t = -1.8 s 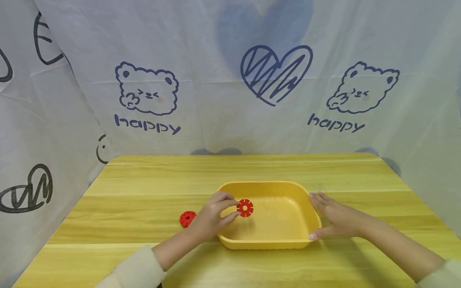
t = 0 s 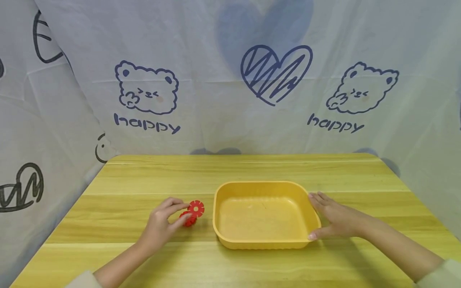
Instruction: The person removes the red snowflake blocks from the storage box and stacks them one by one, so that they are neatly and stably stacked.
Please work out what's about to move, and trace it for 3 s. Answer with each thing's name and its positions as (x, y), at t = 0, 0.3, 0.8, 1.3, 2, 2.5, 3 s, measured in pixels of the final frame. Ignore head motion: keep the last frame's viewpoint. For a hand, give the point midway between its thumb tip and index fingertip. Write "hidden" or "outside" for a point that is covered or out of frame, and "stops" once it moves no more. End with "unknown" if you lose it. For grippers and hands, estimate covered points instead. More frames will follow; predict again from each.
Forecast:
red snowflake block: (196, 209) (191, 211) (186, 214) (187, 217) stops
left hand: (191, 208) (186, 210) (181, 212) stops

